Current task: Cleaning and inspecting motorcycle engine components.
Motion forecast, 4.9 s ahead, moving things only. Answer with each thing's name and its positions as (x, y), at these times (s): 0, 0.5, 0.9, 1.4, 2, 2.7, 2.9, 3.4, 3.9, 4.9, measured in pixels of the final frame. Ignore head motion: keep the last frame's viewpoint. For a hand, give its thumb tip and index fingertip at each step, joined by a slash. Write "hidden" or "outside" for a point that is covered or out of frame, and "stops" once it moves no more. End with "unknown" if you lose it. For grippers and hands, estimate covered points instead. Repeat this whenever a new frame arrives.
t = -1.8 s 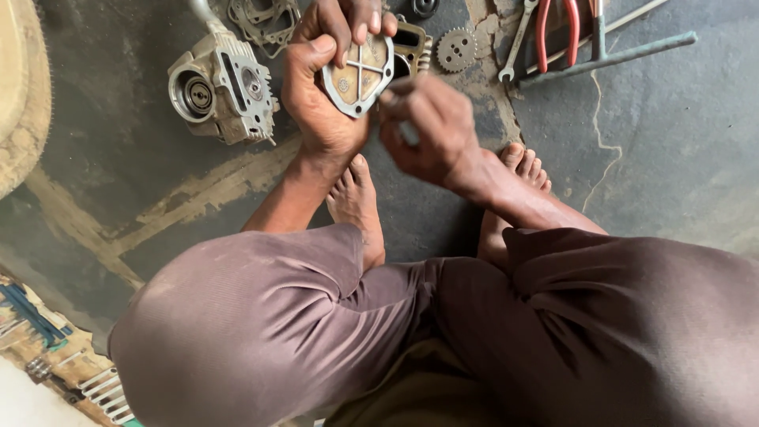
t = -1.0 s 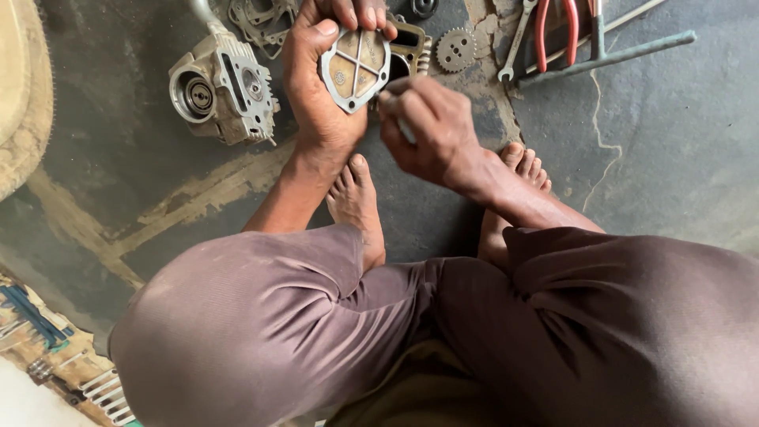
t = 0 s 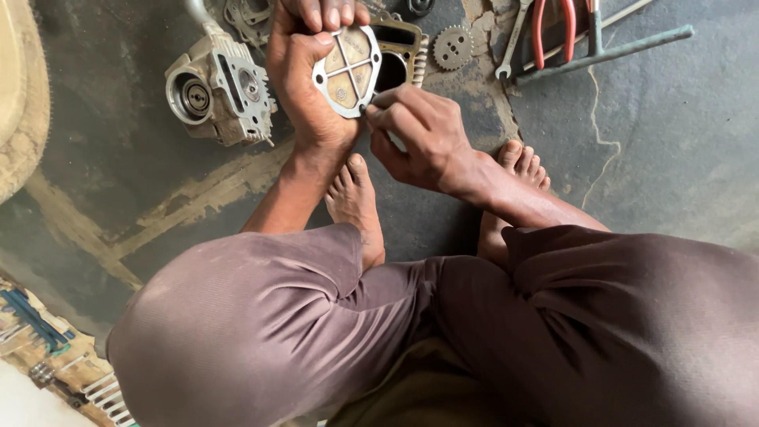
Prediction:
ribbed metal engine cover: (347, 68) (344, 68) (348, 67) (342, 68) (343, 68) (346, 67) (344, 67) (363, 53) (348, 71) (330, 78)
small metal scraper blade: (382, 127) (391, 128) (382, 129) (385, 128) (368, 122) (376, 131) (375, 129) (391, 120) (407, 113) (391, 118)
left hand: (330, 44)/(316, 30) (326, 44)/(313, 32) (330, 44)/(318, 32) (322, 44)/(309, 31) (323, 49)/(313, 36) (325, 52)/(316, 37) (323, 53)/(314, 41) (308, 23)/(346, 5) (306, 9)/(330, 37) (267, 14)/(301, 44)
right hand: (373, 121)/(380, 118) (373, 114)/(386, 116) (368, 121)/(378, 122) (365, 115)/(378, 118) (363, 129)/(370, 115) (365, 131)/(375, 121) (365, 131)/(375, 121) (397, 81)/(401, 63) (391, 106)/(394, 99) (378, 114)/(381, 109)

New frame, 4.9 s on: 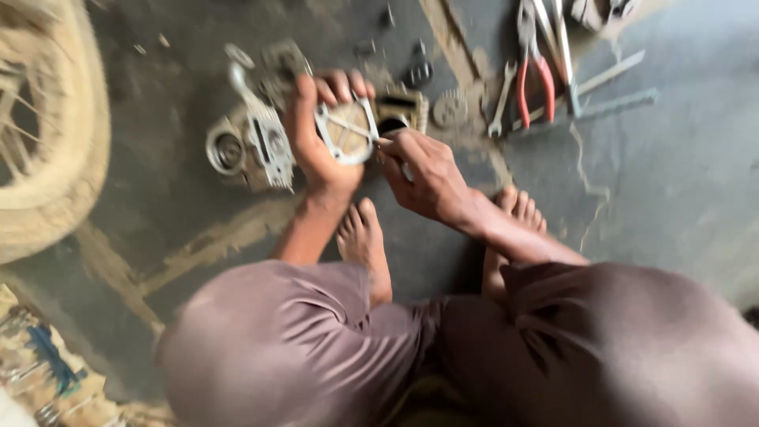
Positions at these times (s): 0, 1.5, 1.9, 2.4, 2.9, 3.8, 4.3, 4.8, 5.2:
small metal scraper blade: (397, 161) hidden hidden outside outside outside outside outside outside
right hand: (386, 158)/(389, 154) outside unknown

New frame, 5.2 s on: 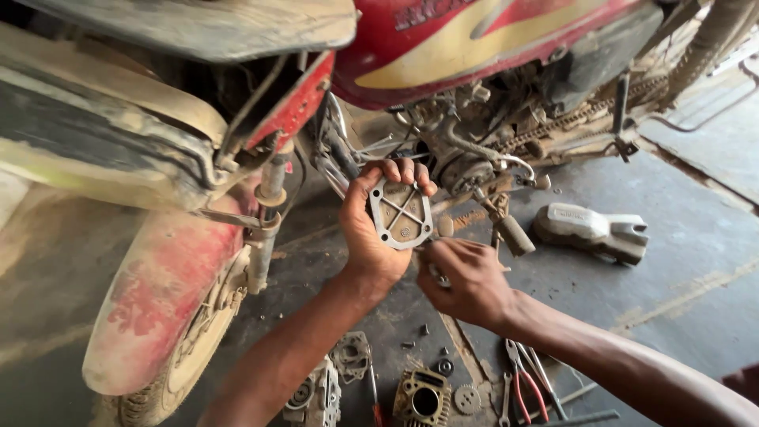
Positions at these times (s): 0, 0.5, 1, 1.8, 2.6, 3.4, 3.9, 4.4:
ribbed metal engine cover: (401, 212) (399, 209) (402, 217) (405, 227) (421, 239) (407, 218) stops
small metal scraper blade: (434, 269) (441, 252) (444, 253) (447, 234) (449, 239) (446, 256) (430, 250) (429, 266)
left hand: (373, 170)/(390, 182) (374, 170)/(389, 179) (383, 177)/(399, 186) (391, 185)/(417, 185) (409, 196)/(434, 202) (385, 183)/(404, 189) (387, 180)/(407, 188) (391, 183)/(404, 195)
right hand: (426, 262)/(431, 262) (433, 243)/(438, 238) (439, 244)/(443, 246) (439, 237)/(440, 221) (451, 243)/(449, 235) (439, 252)/(437, 247) (425, 265)/(422, 258) (424, 260)/(427, 255)

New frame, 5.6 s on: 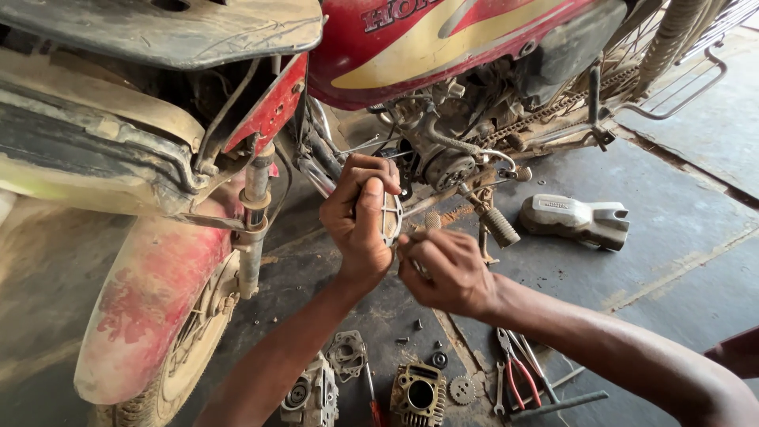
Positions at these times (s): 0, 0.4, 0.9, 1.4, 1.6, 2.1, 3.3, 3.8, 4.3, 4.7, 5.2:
ribbed metal engine cover: (388, 216) (388, 212) (387, 210) (389, 210) (391, 213) (390, 211) (380, 206) (374, 201) (376, 205) (373, 202) (385, 193)
left hand: (374, 183)/(391, 193) (372, 182)/(388, 193) (372, 178)/(386, 190) (374, 178)/(387, 189) (376, 180)/(391, 190) (377, 177)/(391, 189) (362, 167)/(371, 179) (356, 166)/(364, 176) (355, 168)/(365, 179) (349, 165)/(360, 174) (357, 168)/(383, 150)
right hand: (404, 249)/(408, 247) (407, 244)/(409, 241) (412, 241)/(416, 236) (408, 249)/(414, 243) (409, 245)/(415, 237) (410, 242)/(409, 229) (409, 234)/(399, 216) (406, 240)/(397, 221) (403, 233)/(394, 218) (408, 230)/(400, 214) (423, 220)/(415, 203)

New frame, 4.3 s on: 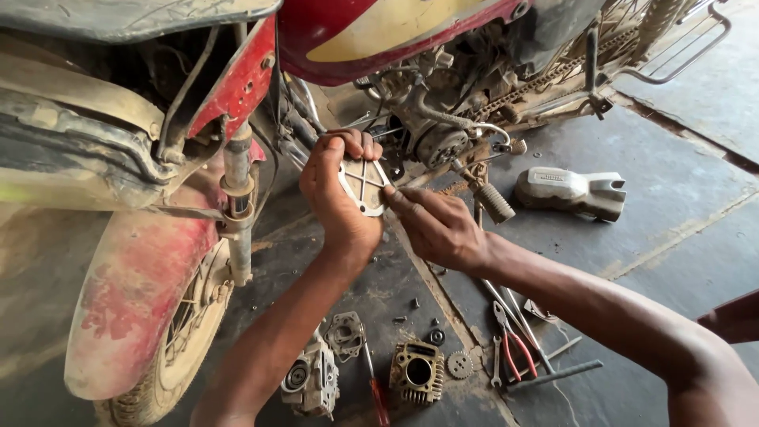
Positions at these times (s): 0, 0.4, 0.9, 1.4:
ribbed metal engine cover: (363, 184) (359, 181) (372, 171) (364, 184)
left hand: (339, 145)/(351, 156) (332, 142)/(345, 152) (341, 145)/(367, 125) (326, 137)/(345, 163)
right hand: (394, 213)/(383, 197) (399, 209)/(390, 192) (414, 198)/(405, 181) (393, 218)/(381, 199)

